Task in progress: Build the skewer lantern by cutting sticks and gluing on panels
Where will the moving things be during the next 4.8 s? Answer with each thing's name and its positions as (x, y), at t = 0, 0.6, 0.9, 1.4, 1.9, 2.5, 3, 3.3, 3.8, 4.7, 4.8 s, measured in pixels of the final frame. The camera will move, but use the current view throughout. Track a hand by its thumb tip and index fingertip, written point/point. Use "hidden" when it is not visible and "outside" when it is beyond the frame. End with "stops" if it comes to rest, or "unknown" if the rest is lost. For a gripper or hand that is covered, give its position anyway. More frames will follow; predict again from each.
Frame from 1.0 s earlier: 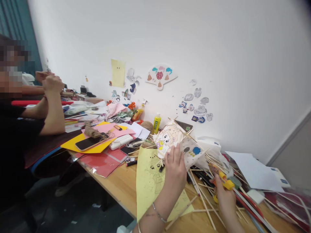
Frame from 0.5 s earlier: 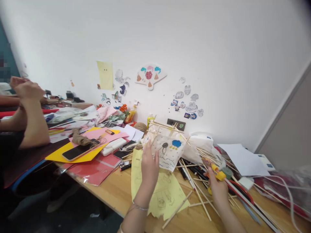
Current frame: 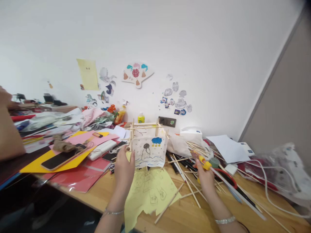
yellow hot glue gun: (204, 164) (198, 161) (185, 170) (182, 175) stops
wooden skewer stick: (169, 203) (176, 189) (159, 180) (131, 149) (134, 149) (134, 144) (132, 144) (134, 143) (134, 142) (133, 148) (132, 148)
left hand: (133, 151)/(128, 146) (163, 190)/(167, 193) (147, 186)/(152, 187) (135, 157)/(132, 161) (131, 153)/(129, 158) (130, 148)/(128, 150) (130, 147)/(128, 150) (131, 146)/(127, 148) (132, 146)/(126, 149) (132, 151)/(128, 155) (132, 150)/(128, 154)
right hand: (197, 160)/(195, 167) (196, 161)/(197, 162) (190, 170)/(188, 171) (187, 175)/(184, 174) stops

